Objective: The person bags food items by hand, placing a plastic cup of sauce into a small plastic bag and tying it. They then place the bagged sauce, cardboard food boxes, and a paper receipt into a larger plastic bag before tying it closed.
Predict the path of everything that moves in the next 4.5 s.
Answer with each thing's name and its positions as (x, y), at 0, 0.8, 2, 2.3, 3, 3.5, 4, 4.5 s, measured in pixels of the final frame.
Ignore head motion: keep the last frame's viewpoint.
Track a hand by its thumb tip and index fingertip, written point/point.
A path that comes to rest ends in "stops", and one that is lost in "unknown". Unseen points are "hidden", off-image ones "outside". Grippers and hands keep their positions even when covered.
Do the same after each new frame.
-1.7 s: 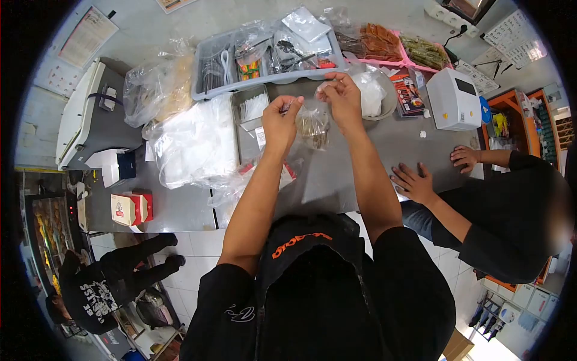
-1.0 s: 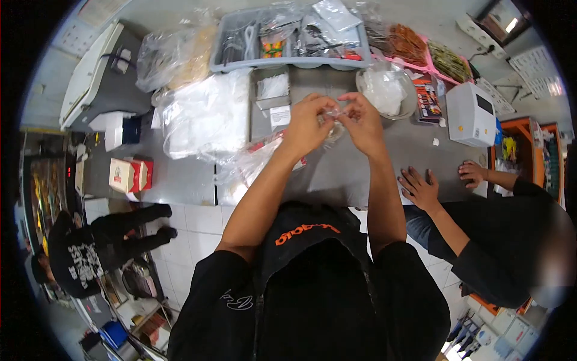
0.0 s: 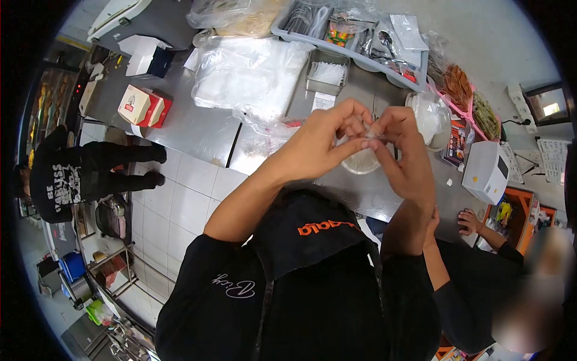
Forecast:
plastic sauce cup in small clear bag: (362, 155) (219, 179) (268, 156) (267, 153) (264, 145) (263, 160) (277, 162) (289, 176)
clear bag with red food box and receipt: (279, 137) (302, 143) (301, 145) (301, 145) (305, 155) (310, 150) (317, 150) (303, 175)
left hand: (363, 143)/(366, 123) (227, 157)/(225, 147) (281, 125)/(280, 120) (280, 123)/(275, 119) (259, 136)/(257, 124) (259, 154)/(270, 117) (270, 150)/(284, 116) (290, 164)/(289, 154)
right hand: (373, 141)/(379, 120) (266, 124)/(271, 119) (305, 122)/(305, 123) (301, 136)/(301, 137) (296, 122)/(293, 108) (276, 142)/(279, 107) (285, 151)/(289, 125) (304, 156)/(303, 124)

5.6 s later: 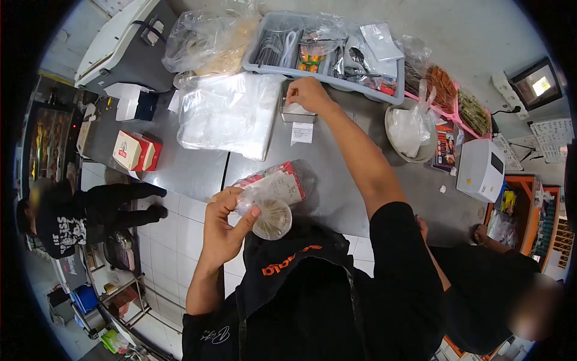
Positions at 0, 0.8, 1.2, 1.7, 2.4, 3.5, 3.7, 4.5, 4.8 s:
plastic sauce cup in small clear bag: (270, 218) (280, 196) (295, 205) (290, 210) (287, 209) (301, 214) (309, 219) (308, 202) (322, 205)
clear bag with red food box and receipt: (275, 187) (266, 197) (282, 194) (282, 192) (280, 187) (284, 191) (288, 194) (272, 177) (273, 179)
thin white straw: hidden (305, 171) (297, 180) (282, 181) hidden hidden hidden hidden (309, 184)
left hand: (260, 210)/(256, 205) (261, 195)/(265, 169) (280, 200)/(282, 184) (276, 195)/(273, 187) (264, 174)/(254, 159) (278, 183)/(279, 180) (291, 186)/(289, 181) (296, 192)/(294, 190) (303, 193)/(302, 189)
right hand: (291, 100)/(291, 98) (304, 178)/(303, 173) (292, 184)/(290, 178) (287, 186)/(285, 185) (283, 192)/(280, 191) (289, 183)/(291, 180) (296, 179)/(300, 176) (322, 175)/(324, 167) (295, 196)/(292, 179)

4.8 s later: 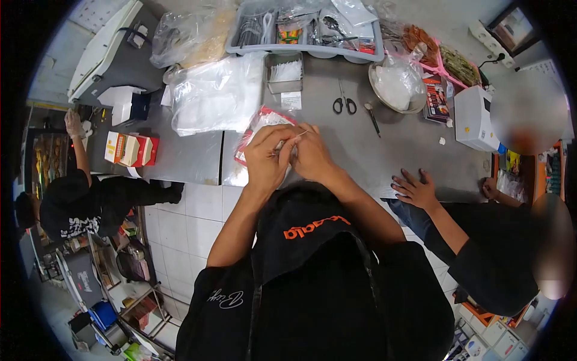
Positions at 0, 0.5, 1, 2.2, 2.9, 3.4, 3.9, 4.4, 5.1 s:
plastic sauce cup in small clear bag: (309, 148) (325, 146) (436, 161) hidden (473, 167) stops
clear bag with red food box and receipt: (263, 135) (302, 159) (385, 146) (439, 149) (471, 181) stops
thin white straw: (299, 135) (344, 108) (462, 136) (505, 174) (504, 228) hidden hidden hidden hidden
left hand: (292, 138)/(290, 132) (307, 175)/(289, 138) (327, 167)/(331, 152) (325, 174)/(328, 164) (286, 225)/(292, 214) (257, 280)/(259, 276) (240, 302)/(252, 304) (228, 279)/(240, 285) outside
right hand: (288, 150)/(282, 132) (336, 127)/(333, 123) (462, 140)/(459, 139) (466, 185)/(486, 187) (310, 283)/(300, 281) (299, 296)/(297, 292) (315, 305)/(309, 304) (307, 276)/(302, 278) (358, 256)/(358, 256)

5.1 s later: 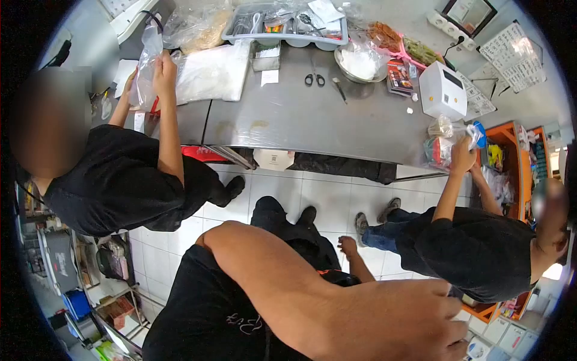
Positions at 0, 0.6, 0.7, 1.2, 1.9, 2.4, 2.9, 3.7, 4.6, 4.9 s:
large clear plastic bag: (146, 70) (146, 70) (146, 70) (146, 70) (146, 70) (146, 70) (175, 31) (214, 71) (197, 76) (189, 65)
left hand: (414, 360)/(437, 344) (254, 229)/(268, 236) (251, 238)/(267, 248) (240, 195)/(254, 200) (248, 104)/(244, 97) (210, 89)/(196, 91) (193, 74)/(196, 77) (206, 100)/(185, 90) (235, 104)/(230, 99) (226, 96)/(203, 88)
right hand: (337, 236)/(338, 237) (341, 200)/(346, 189) (343, 177)/(348, 165) (322, 109)/(323, 98) (322, 109)/(326, 98) (272, 52)/(271, 48) (204, 66)/(196, 64) (263, 85)/(269, 83) (244, 95)/(243, 91) (268, 77)/(275, 70)

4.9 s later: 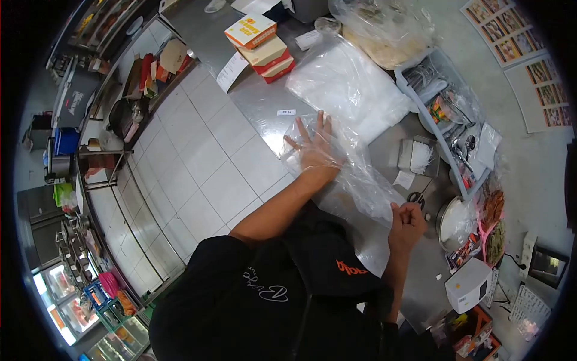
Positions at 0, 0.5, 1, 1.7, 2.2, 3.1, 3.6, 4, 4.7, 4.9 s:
large clear plastic bag: (347, 171) (363, 187) (389, 189) (382, 199) (414, 225) (420, 220) (414, 226) (421, 228) (421, 218) (411, 216)
crumpled clear plastic glove: hidden hidden (473, 220) (473, 220) (483, 229) (493, 224) (500, 228) (475, 207) (506, 174) (519, 195)
left hand: (344, 158)/(332, 122) (373, 197)/(381, 175) (366, 182)/(367, 155) (373, 193)/(379, 182) (352, 191)/(354, 186) (363, 202)/(363, 198) (351, 209)/(353, 216) (354, 226)/(366, 210) (349, 237)/(366, 211) (347, 225)/(353, 191)
right hand: (392, 208)/(402, 213) (377, 202)/(383, 202) (408, 215)/(411, 215) (425, 238)/(428, 238) (456, 232)/(465, 230) (494, 226)/(496, 227) (497, 227)/(499, 226) (472, 213)/(479, 212) (504, 179)/(503, 184) (520, 198)/(520, 192)

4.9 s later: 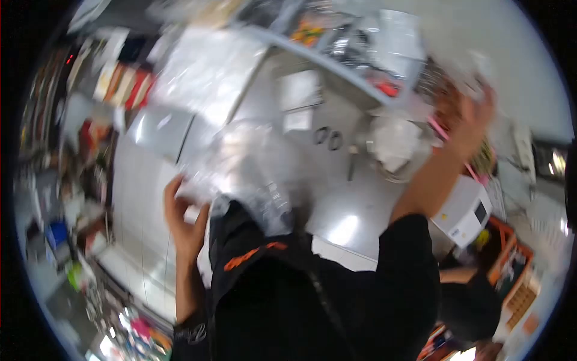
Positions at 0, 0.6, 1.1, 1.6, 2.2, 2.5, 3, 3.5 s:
large clear plastic bag: (248, 173) (214, 162) (127, 146) (114, 142) (127, 126) (126, 122) (126, 126) (129, 130)
small white and orange food box: (109, 82) (109, 82) (109, 82) (109, 82) (108, 77) (164, 52) (136, 65) (136, 65)
left hand: (204, 208)/(181, 177) (165, 222)/(170, 171) (92, 162)/(92, 158) (86, 154)/(83, 143) (117, 125)/(118, 121) (116, 123)/(117, 118) (114, 125)/(115, 121) (114, 140)/(115, 137)
right hand: (476, 78)/(473, 71) (213, 154)/(209, 140) (146, 161)/(148, 130) (134, 152)/(136, 135) (107, 91)/(102, 66) (160, 69)/(163, 40) (107, 120)/(107, 113) (117, 111)/(116, 101)

